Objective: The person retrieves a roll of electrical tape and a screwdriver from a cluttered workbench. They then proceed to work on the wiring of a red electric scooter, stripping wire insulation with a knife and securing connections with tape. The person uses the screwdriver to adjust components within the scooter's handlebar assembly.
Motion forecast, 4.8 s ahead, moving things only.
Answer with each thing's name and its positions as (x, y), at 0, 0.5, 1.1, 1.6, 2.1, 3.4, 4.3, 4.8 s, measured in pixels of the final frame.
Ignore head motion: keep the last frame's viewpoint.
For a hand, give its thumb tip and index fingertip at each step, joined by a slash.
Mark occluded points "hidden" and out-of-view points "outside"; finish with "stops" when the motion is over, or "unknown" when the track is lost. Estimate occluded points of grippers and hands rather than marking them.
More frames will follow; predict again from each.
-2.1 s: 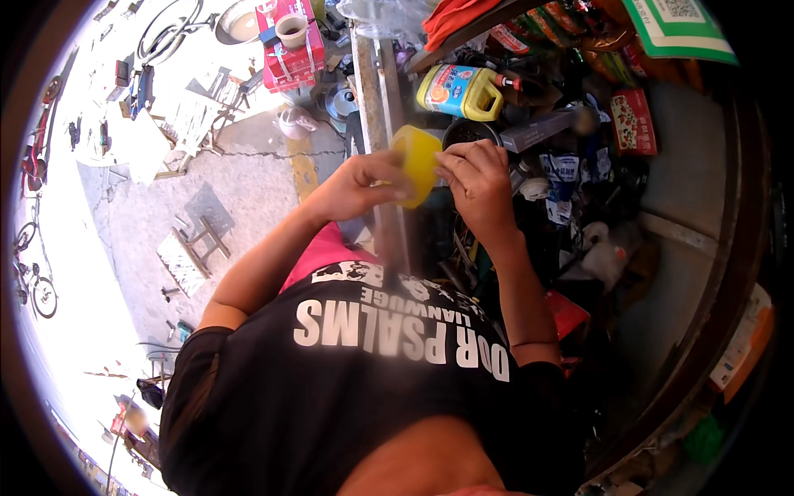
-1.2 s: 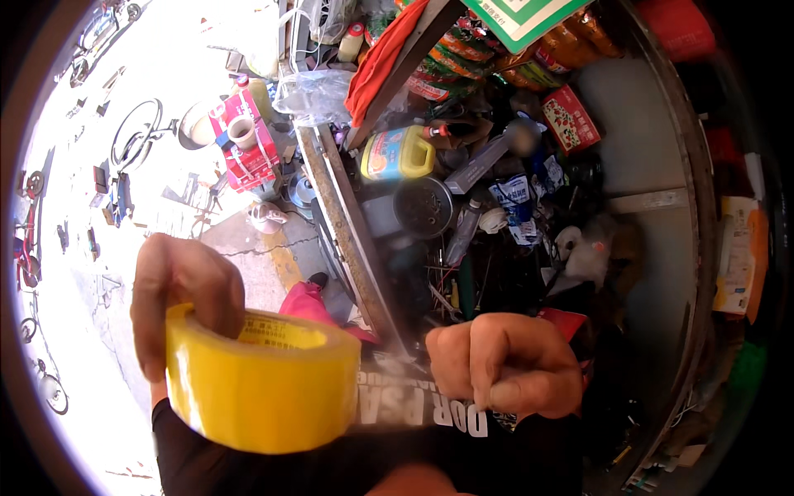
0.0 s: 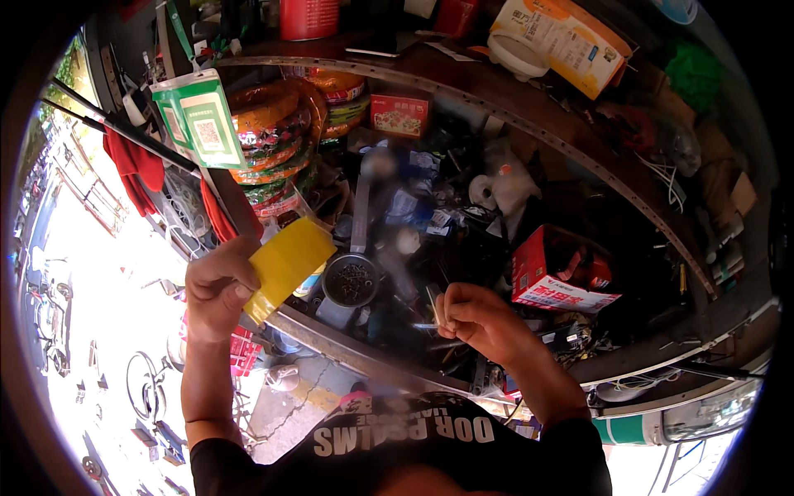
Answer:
yellowish roll of packing tape: (288, 267) (512, 87) (495, 79) (495, 79) hidden hidden hidden hidden
small strip of clear tape: (435, 305) (542, 291) (334, 383) (188, 429) (189, 479) outside hidden hidden
left hand: (248, 292)/(254, 286) (541, 74)/(557, 58) (302, 388)/(309, 384) (183, 441)/(183, 434) (191, 487)/(189, 483) outside unknown
right hand: (452, 317)/(455, 319) (550, 305)/(550, 313) (344, 382)/(341, 382) (193, 428)/(195, 426) (187, 472)/(185, 472) outside unknown

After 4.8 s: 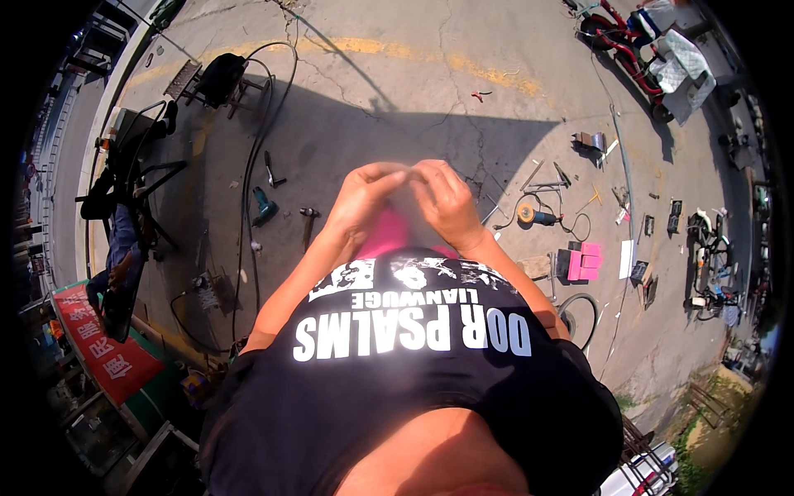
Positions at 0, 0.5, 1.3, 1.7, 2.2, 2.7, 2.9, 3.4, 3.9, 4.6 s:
small strip of clear tape: (409, 172) (453, 58) outside outside outside outside outside outside outside outside
left hand: (403, 175)/(409, 173) (442, 52)/(447, 54) outside outside outside outside outside outside outside outside
right hand: (416, 183)/(419, 170) (452, 62)/(450, 54) (556, 5)/outside outside outside outside outside outside outside outside

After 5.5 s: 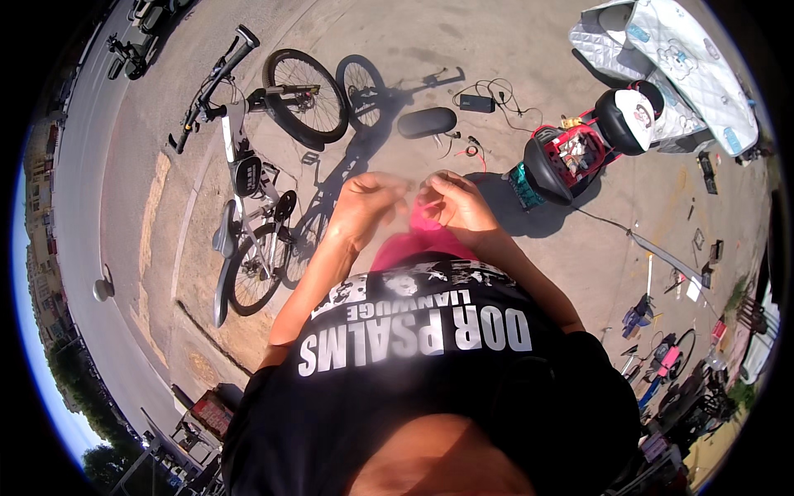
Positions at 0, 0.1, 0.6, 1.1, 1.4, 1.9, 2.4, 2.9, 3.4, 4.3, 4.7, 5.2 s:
small strip of clear tape: (417, 187) (415, 162) (446, 58) (516, 58) (502, 8) outside (599, 37) (607, 63) (562, 105) (553, 119) stops
left hand: (400, 189)/(403, 186) (398, 160)/(400, 158) (438, 49)/(435, 42) outside outside outside (604, 34)/(606, 36) (612, 64)/(610, 66) (570, 109)/(569, 110) (559, 122)/(556, 119) (562, 124)/(559, 126) (564, 125)/(559, 127)
right hand: (437, 191)/(424, 185) (437, 170)/(425, 163) (459, 66)/(452, 70) (523, 57)/(518, 58) (509, 9)/(504, 9) outside (593, 35)/(599, 40) (599, 57)/(608, 65) (554, 101)/(560, 107) (552, 113)/(552, 120) (555, 118)/(554, 127) (554, 120)/(550, 126)

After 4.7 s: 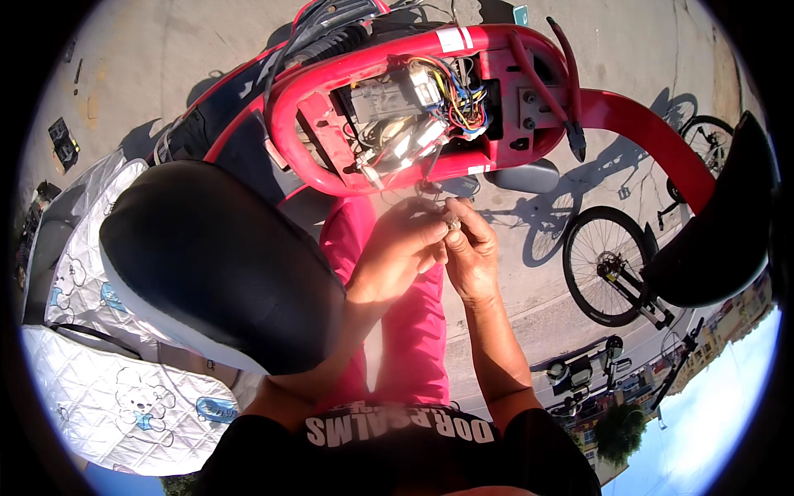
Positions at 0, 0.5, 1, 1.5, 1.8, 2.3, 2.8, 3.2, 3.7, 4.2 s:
small strip of clear tape: (452, 224) (450, 220) (445, 220) (447, 217) (451, 205) (436, 241) (448, 245) (449, 258) (423, 206) (435, 149)
left hand: (438, 224)/(438, 211) (439, 223)/(440, 209) (431, 219)/(428, 205) (389, 190)/(421, 199) (383, 183)/(422, 197) (418, 175)/(432, 158) (424, 159)/(432, 145) (422, 173)/(426, 162) (423, 163)/(432, 149) (429, 155)/(432, 143)
right hand: (448, 233)/(444, 201) (447, 225)/(439, 196) (442, 223)/(440, 207) (446, 220)/(439, 203) (450, 215)/(438, 202) (448, 242)/(435, 238) (457, 249)/(445, 245) (456, 260)/(445, 255) (424, 214)/(414, 207) (433, 164)/(429, 148)

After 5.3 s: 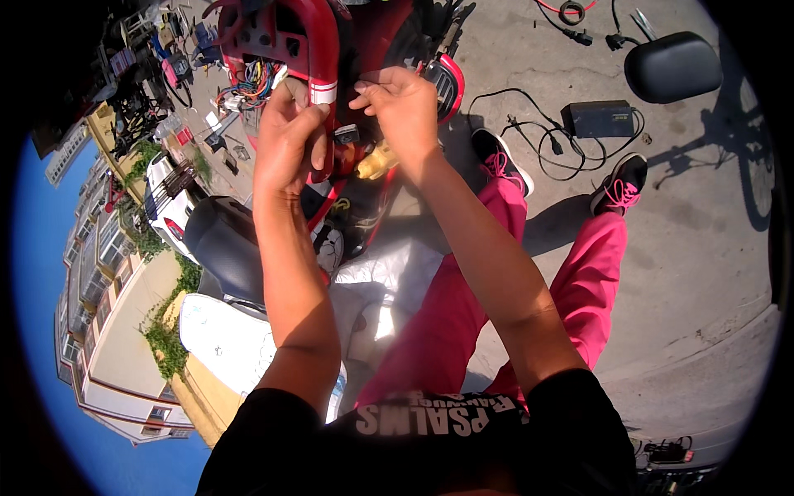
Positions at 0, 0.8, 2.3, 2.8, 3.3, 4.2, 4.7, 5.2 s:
black oval seat cushion: (672, 67) (672, 67) (672, 67) (672, 67) (672, 67) (672, 70) (694, 140) (685, 132)
right hand: (362, 86)/(358, 84) (367, 85)/(365, 81) (463, 24)/(465, 22) (573, 128)/(577, 122) (549, 81)/(551, 80) (661, 80)/(638, 39) (694, 152)/(680, 121) (602, 54)/(597, 47)

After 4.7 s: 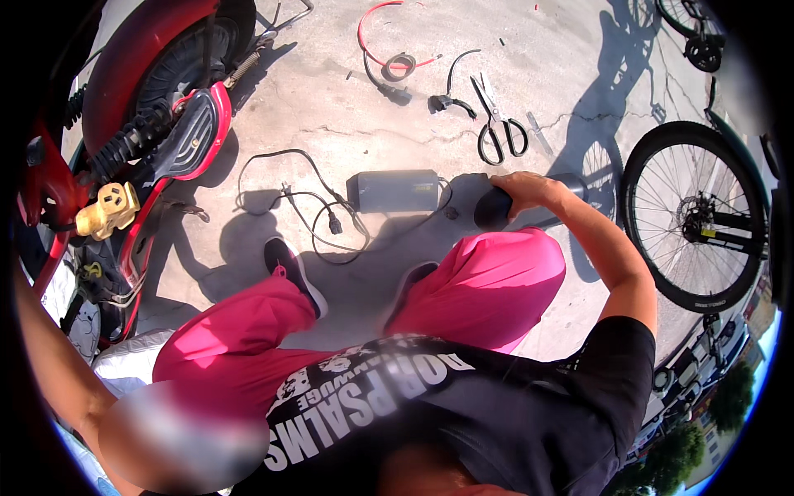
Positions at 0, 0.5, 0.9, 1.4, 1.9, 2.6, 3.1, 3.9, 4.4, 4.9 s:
red-handled pliers: hidden hidden hidden hidden hidden hidden hidden hidden (288, 46) (370, 127)
right hand: (515, 221)/(500, 190) (420, 105)/(418, 97) (119, 69)/(125, 56) (107, 61)/(106, 55) (106, 46)/(111, 50) (110, 40)/(104, 63) (104, 52)/(113, 47) unknown

